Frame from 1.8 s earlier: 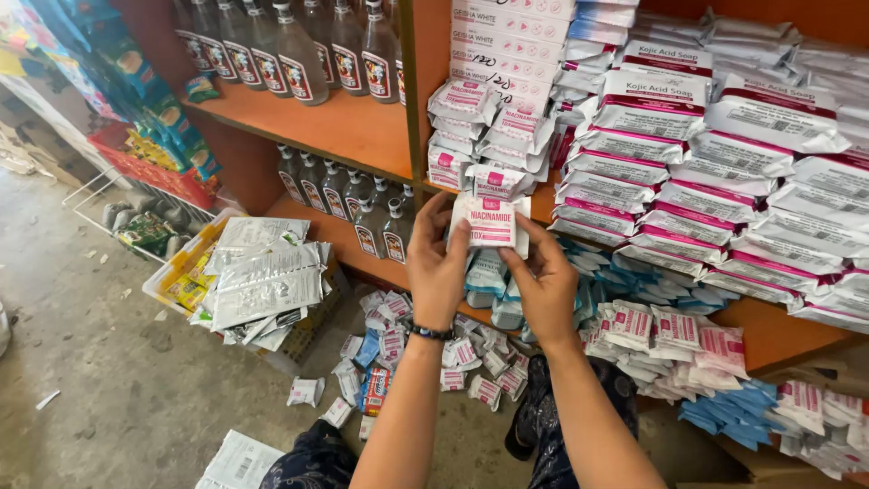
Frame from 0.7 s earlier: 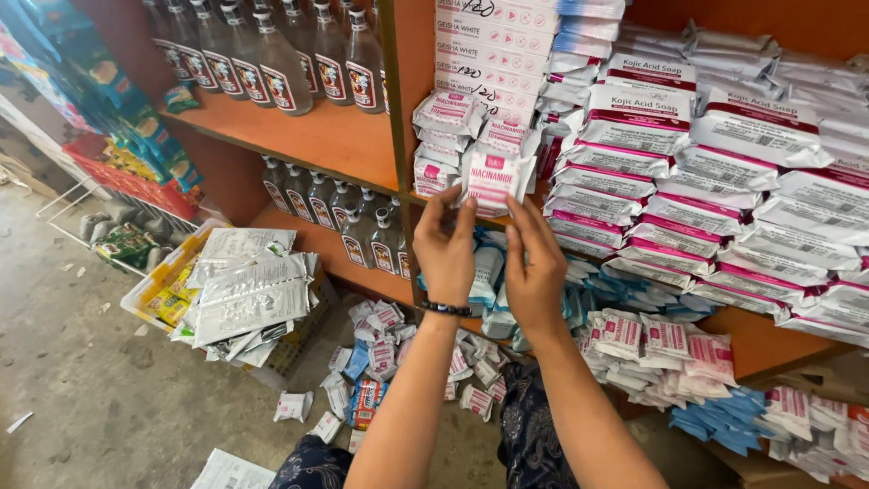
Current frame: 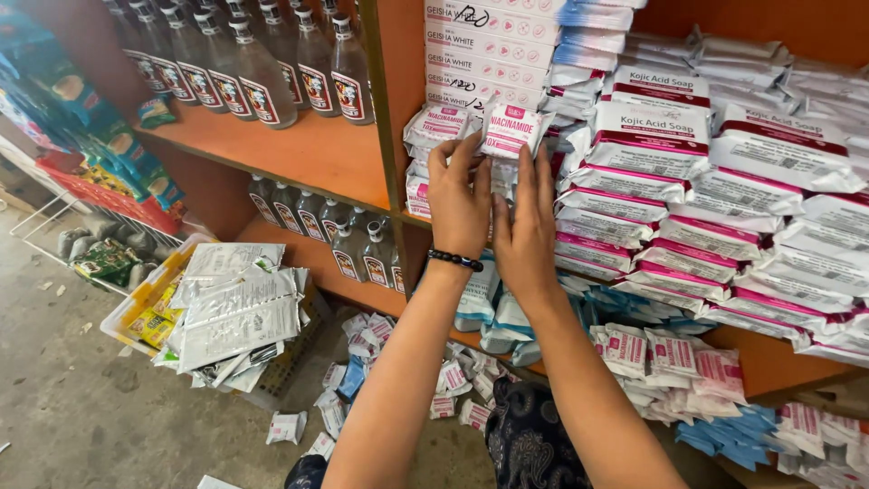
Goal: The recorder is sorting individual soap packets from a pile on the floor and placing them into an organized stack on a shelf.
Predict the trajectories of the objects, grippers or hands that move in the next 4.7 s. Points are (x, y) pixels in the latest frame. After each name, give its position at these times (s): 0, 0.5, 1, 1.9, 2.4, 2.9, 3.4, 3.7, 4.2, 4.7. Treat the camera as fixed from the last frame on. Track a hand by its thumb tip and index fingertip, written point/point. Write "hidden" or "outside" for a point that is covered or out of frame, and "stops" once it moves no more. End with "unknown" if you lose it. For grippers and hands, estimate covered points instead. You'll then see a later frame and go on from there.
left hand: (484, 162)/(477, 135) (485, 165)/(480, 133) (481, 164)/(481, 137) (466, 170)/(477, 124) (480, 178)/(492, 133) (479, 191)/(487, 144) (375, 400)/(351, 376) (381, 440)/(356, 419) outside outside
right hand: (499, 196)/(526, 146) (498, 202)/(512, 149) (495, 197)/(507, 149) (501, 199)/(500, 144) (511, 194)/(517, 145) (504, 198)/(518, 144) (499, 218)/(520, 171) (456, 294)/(457, 261) outside (466, 475)/(456, 445)

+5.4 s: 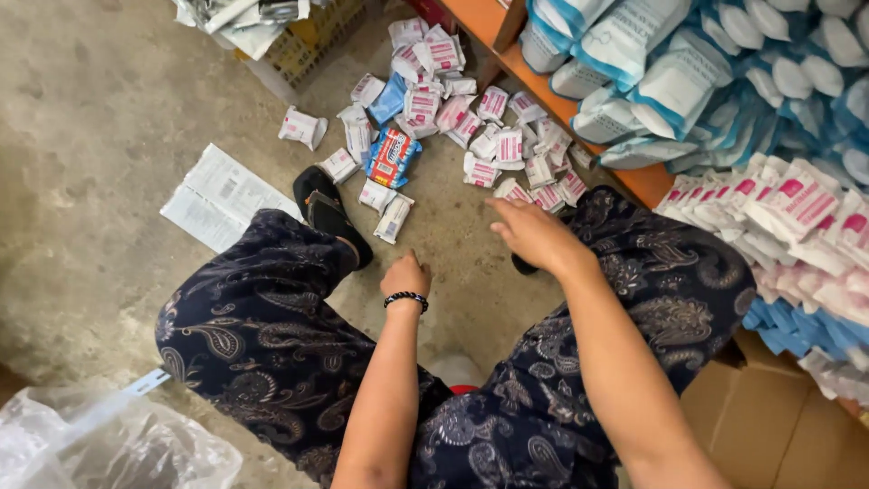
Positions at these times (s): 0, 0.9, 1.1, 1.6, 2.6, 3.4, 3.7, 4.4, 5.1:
white and pink Niacinamide soap packet: (376, 196) (376, 196) (376, 196) (392, 189) (505, 122) (525, 62) (518, 48) (499, 33) (487, 41)
left hand: (426, 265)/(412, 262) (370, 204)/(353, 201) (370, 191)/(352, 182) (393, 199)/(382, 203) (484, 151)/(467, 117) (490, 100)/(462, 44) (480, 91)/(479, 86) (439, 80)/(435, 59) (435, 76)/(435, 58)
right hand: (494, 225)/(489, 199) (451, 234)/(444, 197) (451, 230)/(444, 193) (452, 219)/(447, 184) (538, 115)/(514, 126) (528, 86)/(532, 42) (569, 58)/(548, 45) (533, 72)/(547, 73) (524, 68)/(528, 61)

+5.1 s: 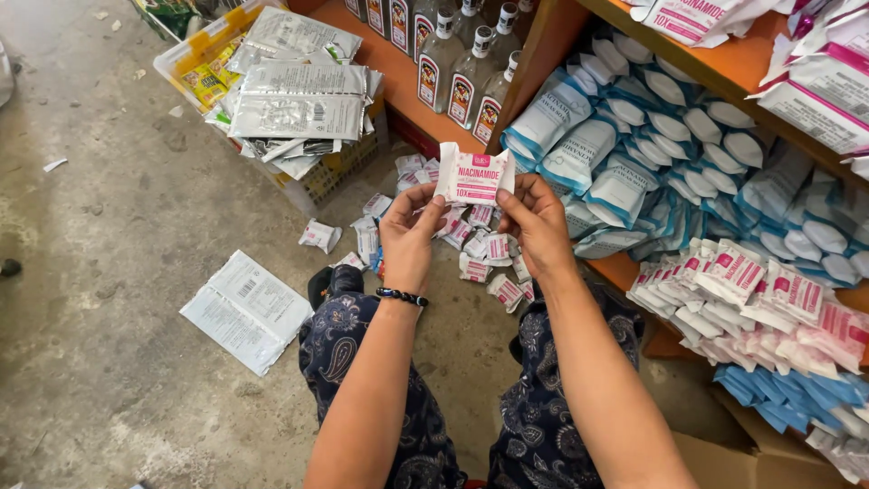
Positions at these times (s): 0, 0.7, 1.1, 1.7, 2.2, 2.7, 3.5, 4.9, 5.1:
white and pink Niacinamide soap packet: (475, 177) (471, 182) (482, 220) (477, 221) (455, 191) (470, 219) (483, 193) (458, 183) (456, 184)
left hand: (439, 198)/(438, 187) (434, 198)/(435, 189) (456, 210)/(459, 203) (451, 208)/(456, 208) (419, 202)/(425, 205) (456, 200)/(461, 205) (466, 207)/(449, 187) (452, 206)/(417, 170) (453, 206)/(436, 175)
right hand: (503, 193)/(505, 188) (510, 186)/(507, 180) (478, 208)/(476, 201) (528, 183)/(490, 194) (486, 204)/(493, 204) (508, 191)/(490, 202) (527, 187)/(533, 172) (491, 206)/(496, 193) (490, 204)/(493, 197)

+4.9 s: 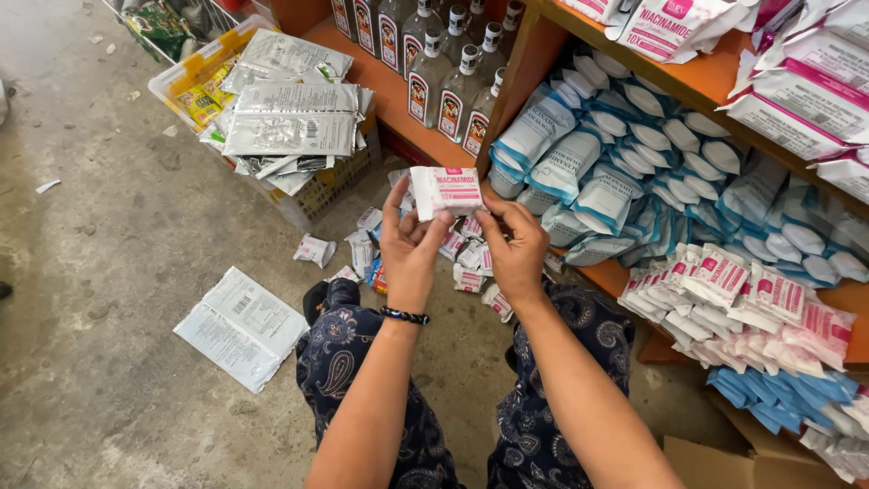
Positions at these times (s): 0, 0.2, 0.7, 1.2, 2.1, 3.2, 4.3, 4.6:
white and pink Niacinamide soap packet: (447, 192) (445, 192) (452, 191) (510, 194) (700, 32) outside outside outside
left hand: (441, 214)/(407, 180) (443, 214)/(425, 184) (443, 216)/(437, 193) (487, 229)/(490, 216) (633, 80)/(648, 50) outside outside outside
right hand: (480, 213)/(484, 201) (479, 212)/(482, 205) (487, 213)/(486, 206) (539, 225)/(542, 221) (712, 114)/(723, 97) outside outside outside

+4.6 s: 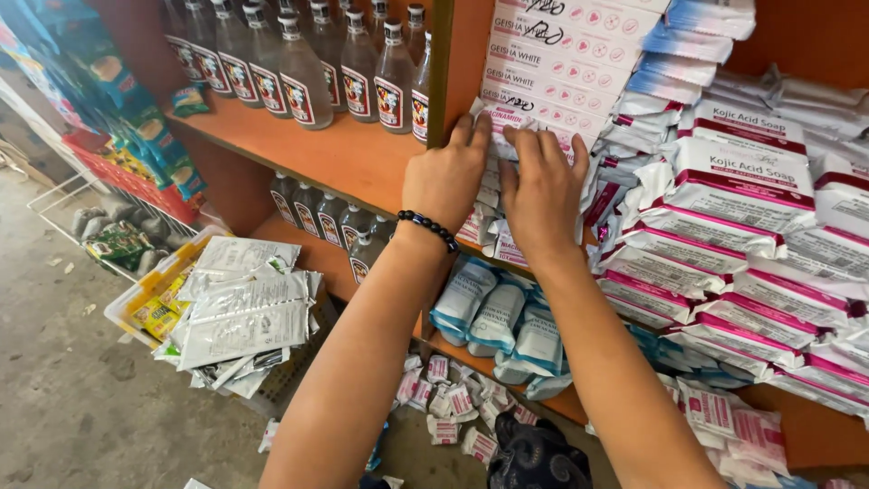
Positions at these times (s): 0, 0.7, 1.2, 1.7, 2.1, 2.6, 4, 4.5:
left hand: (468, 154)/(479, 115) (475, 147)/(474, 122) (480, 154)/(478, 112) (477, 194)/(475, 138) (469, 193)/(470, 136) (469, 191)/(475, 135) (452, 448)/(422, 405) outside/(444, 488)
right hand: (505, 165)/(507, 135) (504, 163)/(505, 130) (504, 163)/(509, 133) (504, 158)/(509, 130) (501, 160)/(509, 124) (496, 170)/(508, 125) (470, 245)/(492, 212) outside

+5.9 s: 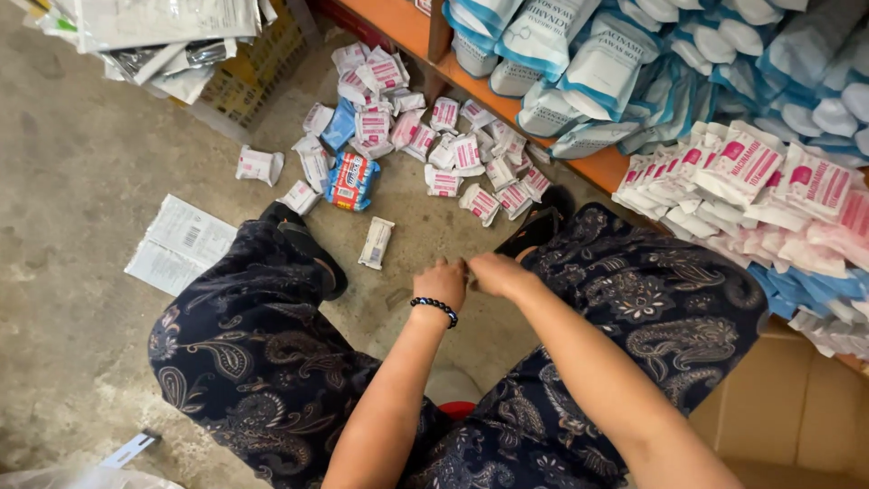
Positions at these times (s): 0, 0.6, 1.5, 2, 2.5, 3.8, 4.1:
left hand: (464, 277)/(458, 268) (455, 251)/(457, 243) (449, 251)/(446, 243) (446, 250)/(444, 242) (445, 250)/(442, 243) (412, 254)/(413, 251) (419, 274)/(417, 266)
right hand: (472, 290)/(470, 274) (452, 309)/(455, 302) (430, 346)/(422, 332) (430, 347)/(425, 334) (423, 354)/(414, 340) (439, 359)/(433, 348) (448, 329)/(429, 320)

